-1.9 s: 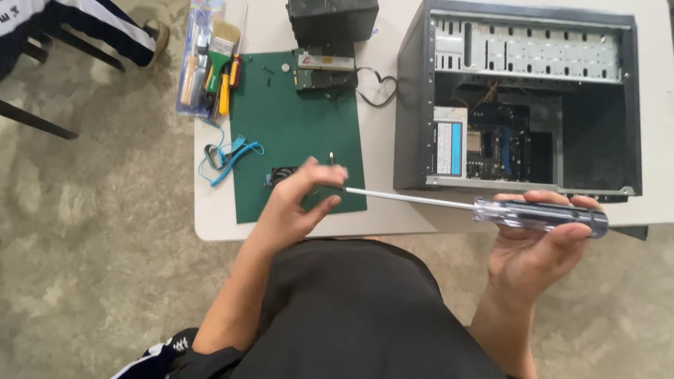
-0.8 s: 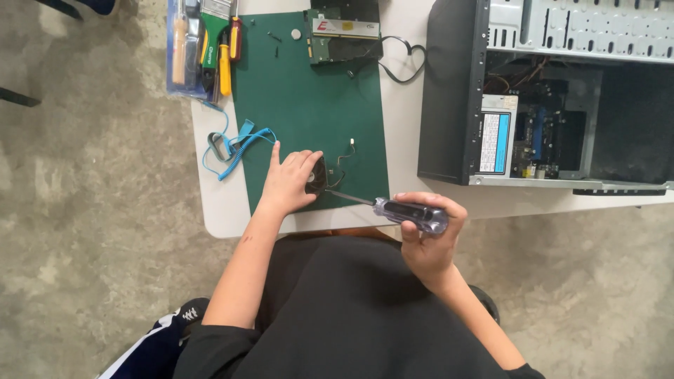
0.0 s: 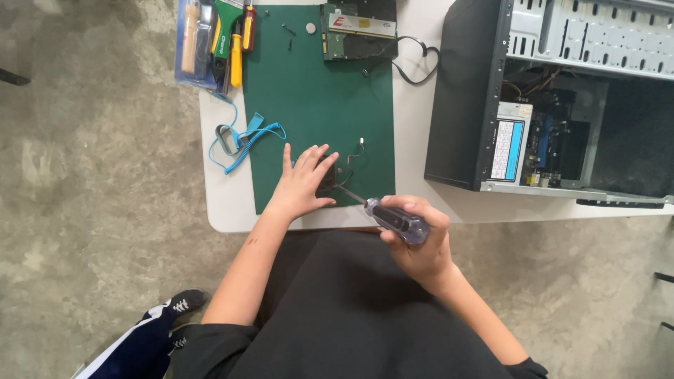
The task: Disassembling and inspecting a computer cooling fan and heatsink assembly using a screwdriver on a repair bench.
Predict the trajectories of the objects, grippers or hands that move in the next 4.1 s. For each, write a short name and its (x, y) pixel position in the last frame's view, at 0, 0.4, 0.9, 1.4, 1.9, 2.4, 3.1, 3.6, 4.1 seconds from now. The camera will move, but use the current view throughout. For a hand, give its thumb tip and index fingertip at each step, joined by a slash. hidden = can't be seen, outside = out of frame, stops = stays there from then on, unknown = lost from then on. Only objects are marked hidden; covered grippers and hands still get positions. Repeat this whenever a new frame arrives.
clear-handled screwdriver: (384, 214) (380, 217) (377, 217) (383, 218) (377, 217) (367, 224) (367, 211) (361, 205) (352, 212)
black cooling fan with heatsink: (324, 175) (318, 170) (317, 170) (316, 170) (316, 170) (316, 170) (312, 181) (312, 181) (322, 176)
left hand: (330, 205)/(335, 153) (336, 193)/(335, 186) (335, 193)/(335, 186) (337, 193)/(336, 185) (336, 191)/(336, 185) (341, 197)/(344, 181) (368, 226)/(379, 196) (365, 235)/(378, 190) (324, 207)/(331, 153)
right hand: (379, 233)/(408, 207) (373, 232)/(399, 207) (365, 235)/(391, 210) (378, 234)/(404, 208) (368, 231)/(394, 208) (357, 242)/(374, 219) (367, 234)/(380, 210) (357, 221)/(367, 198) (362, 231)/(353, 219)

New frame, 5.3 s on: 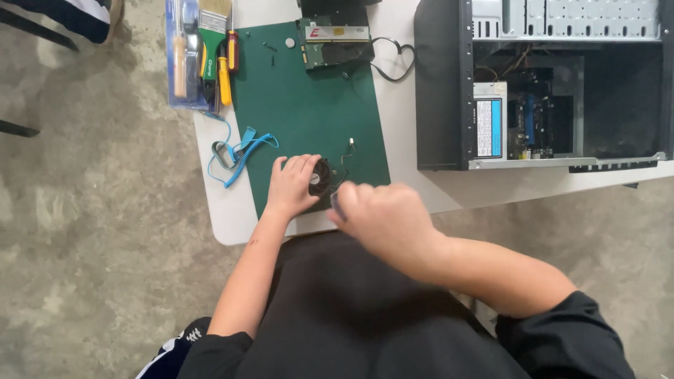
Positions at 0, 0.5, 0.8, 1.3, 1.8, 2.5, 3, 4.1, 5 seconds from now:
clear-handled screwdriver: (337, 201) (453, 203) (540, 216) (440, 207) (455, 182) (412, 182) (474, 190) (401, 180) (364, 168)
black cooling fan with heatsink: (317, 177) (317, 176) (333, 179) (396, 194) (333, 154) (377, 166) (329, 162) stops
left hand: (316, 195)/(319, 156) (327, 193)/(305, 159) (345, 200)/(318, 156) (411, 233)/(382, 162) (351, 178)/(318, 136) (393, 201)/(367, 138) (345, 181)/(323, 134) (344, 177)/(342, 139) (343, 179)/(343, 141)
right hand: (333, 213)/(357, 206) (503, 211)/(496, 197) (626, 227)/(593, 201) (399, 239)/(413, 159) (420, 185)/(425, 147) (377, 202)/(388, 142) (460, 194)/(473, 182) (394, 188)/(410, 178) (393, 161)/(382, 178)

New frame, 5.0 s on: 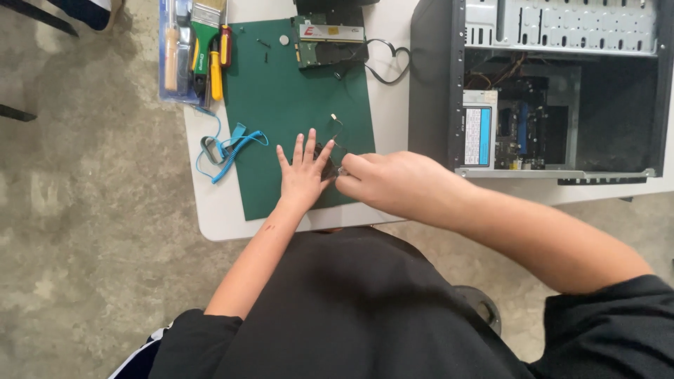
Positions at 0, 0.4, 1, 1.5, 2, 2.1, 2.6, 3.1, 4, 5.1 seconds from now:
clear-handled screwdriver: (343, 172) (345, 169) (343, 169) (348, 171) (340, 176) (340, 177) (349, 177) (443, 194) (474, 197) (443, 195)
left hand: (332, 180)/(333, 141) (335, 178)/(333, 140) (334, 178)/(333, 141) (334, 177)/(333, 140) (334, 176)/(333, 139) (335, 176)/(333, 139) (334, 178)/(332, 141) (331, 173)/(316, 135) (275, 58)/(260, 55) (315, 139)/(312, 134)
right hand: (373, 166)/(361, 182) (338, 175)/(343, 139) (380, 176)/(365, 178) (373, 184)/(363, 178) (376, 190)/(361, 188) (369, 202)/(357, 199) (352, 193)/(359, 179) (473, 212)/(477, 198) (524, 218)/(537, 206) (480, 213)/(490, 188)

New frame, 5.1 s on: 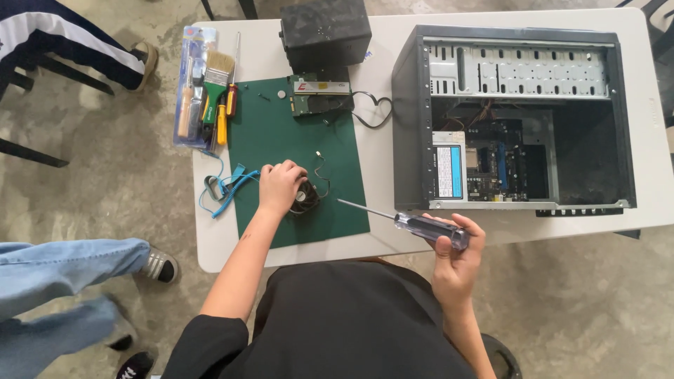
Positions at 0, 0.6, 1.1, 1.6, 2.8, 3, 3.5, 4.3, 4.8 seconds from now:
clear-handled screwdriver: (411, 223) (348, 178) (330, 172) (300, 177) (301, 147) (308, 152) (304, 147) (301, 168) (300, 166)
left hand: (307, 178)/(304, 173) (305, 181)/(307, 174) (304, 179)/(308, 172) (302, 178)/(305, 175) (310, 158)/(303, 141) (327, 183)/(310, 137) (328, 177)/(311, 140) (323, 181)/(305, 143) (311, 215)/(298, 174)
right hand: (443, 238)/(454, 216) (360, 184)/(373, 167) (335, 177)/(342, 158) (308, 178)/(298, 176) (290, 166)/(291, 121) (305, 164)/(310, 140) (296, 154)/(316, 139) (322, 175)/(297, 153) (327, 168)/(317, 158)

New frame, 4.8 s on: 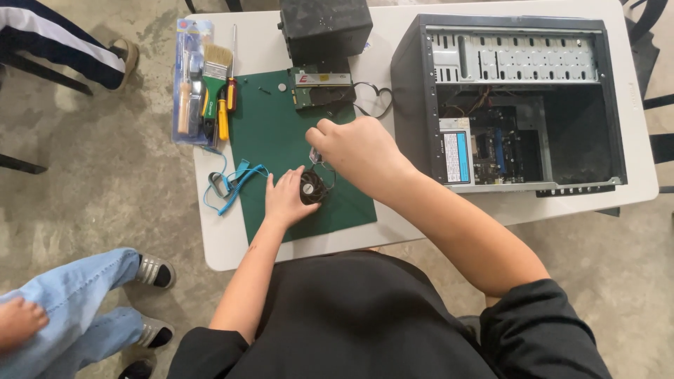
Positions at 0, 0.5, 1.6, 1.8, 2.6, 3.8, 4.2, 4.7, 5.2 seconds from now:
clear-handled screwdriver: (315, 156) (316, 147) (510, 182) (520, 203) (489, 210) (395, 201) (356, 205) (333, 215) (310, 209)
left hand: (317, 208)/(303, 167) (319, 207)/(302, 166) (258, 100)/(266, 95) (254, 99)/(262, 97) (276, 95)/(276, 95) (305, 210)/(300, 204) (305, 209)/(301, 203) (304, 208)/(302, 203) (332, 219)/(309, 188)
right hand: (341, 156)/(332, 146) (306, 158)/(325, 139) (595, 202)/(578, 188) (607, 226)/(590, 213) (562, 229)/(549, 214) (440, 205)/(430, 186) (375, 216)/(374, 192) (331, 229)/(327, 206) (295, 230)/(329, 208)

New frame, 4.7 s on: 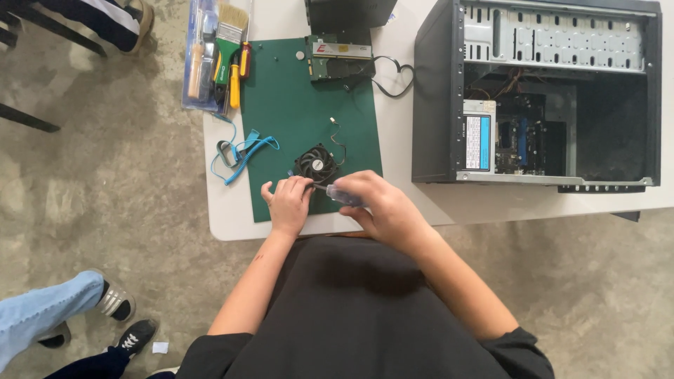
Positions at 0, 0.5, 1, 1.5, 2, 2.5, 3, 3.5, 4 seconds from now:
clear-handled screwdriver: (341, 194) (318, 186) (307, 192) (315, 186) (323, 180) (334, 179) (346, 177) (359, 176) (410, 171)
black cooling fan with heatsink: (317, 165) (317, 165) (317, 165) (317, 164) (315, 170) (318, 168) (319, 169) (318, 168) (291, 154)
left hand: (312, 187)/(310, 181) (339, 199)/(318, 165) (332, 191)/(328, 170) (309, 182)/(308, 147) (318, 189)/(304, 148) (313, 183)/(304, 148) (316, 187)/(305, 149) (318, 188)/(306, 148) (299, 166)/(276, 140)
right hand: (338, 209)/(336, 184) (301, 206)/(338, 187) (342, 192)/(317, 180) (345, 208)/(316, 194) (335, 203)/(315, 151) (337, 194)/(329, 197) (334, 200)/(330, 201) (363, 175)/(381, 159) (448, 190)/(443, 184)

